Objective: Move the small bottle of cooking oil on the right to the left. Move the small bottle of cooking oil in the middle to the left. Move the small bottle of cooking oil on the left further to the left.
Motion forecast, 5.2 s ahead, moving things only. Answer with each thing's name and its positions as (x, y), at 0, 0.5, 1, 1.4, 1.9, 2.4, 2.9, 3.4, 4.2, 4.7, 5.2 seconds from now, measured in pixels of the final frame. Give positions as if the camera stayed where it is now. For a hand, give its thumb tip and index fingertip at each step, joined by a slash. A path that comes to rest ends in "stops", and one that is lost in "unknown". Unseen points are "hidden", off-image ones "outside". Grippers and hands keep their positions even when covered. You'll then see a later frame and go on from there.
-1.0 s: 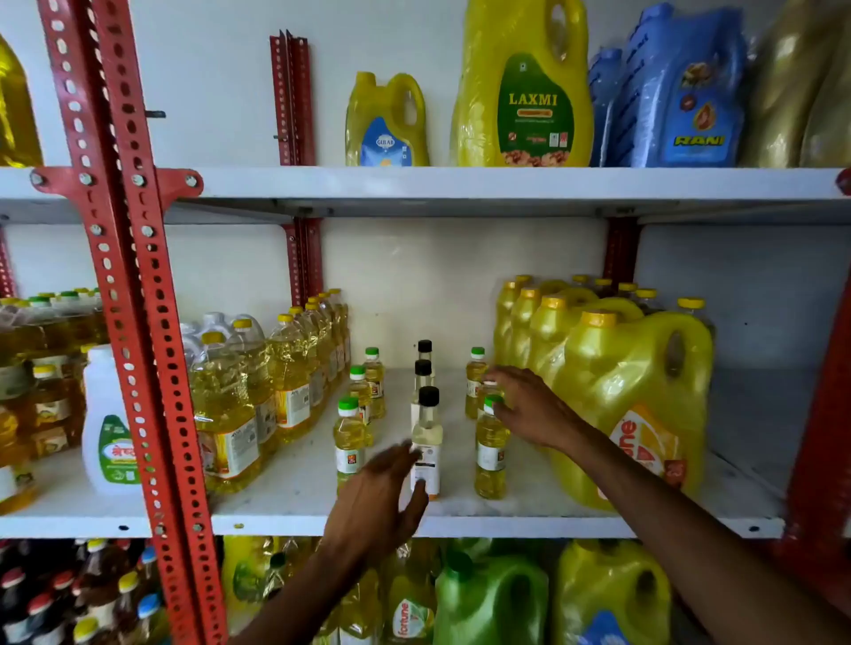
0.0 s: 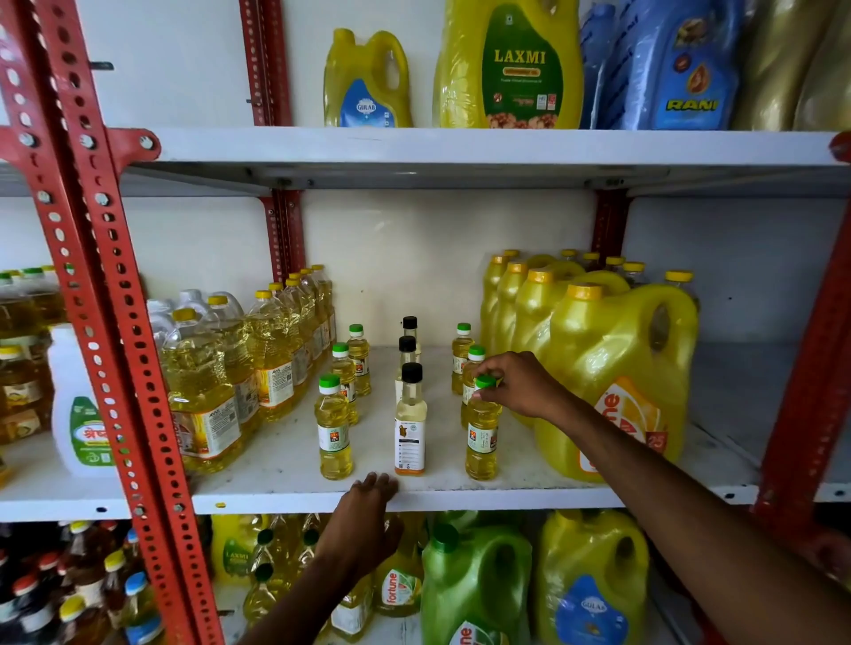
left hand: (403, 515)/(400, 469) (403, 515)/(399, 471) (402, 516)/(398, 469) (384, 521)/(380, 468) (378, 519)/(378, 465) (377, 522)/(378, 465) (379, 523)/(377, 466) (379, 523)/(377, 467) (302, 519)/(289, 467) stops
right hand: (477, 400)/(474, 377) (482, 402)/(481, 380) (481, 405)/(481, 381) (463, 375)/(473, 349) (405, 374)/(398, 366) (388, 387)/(392, 368) (400, 396)/(396, 374) (400, 399)/(396, 376) (335, 387)/(314, 369) (311, 387)/(321, 377) (314, 405)/(315, 381)

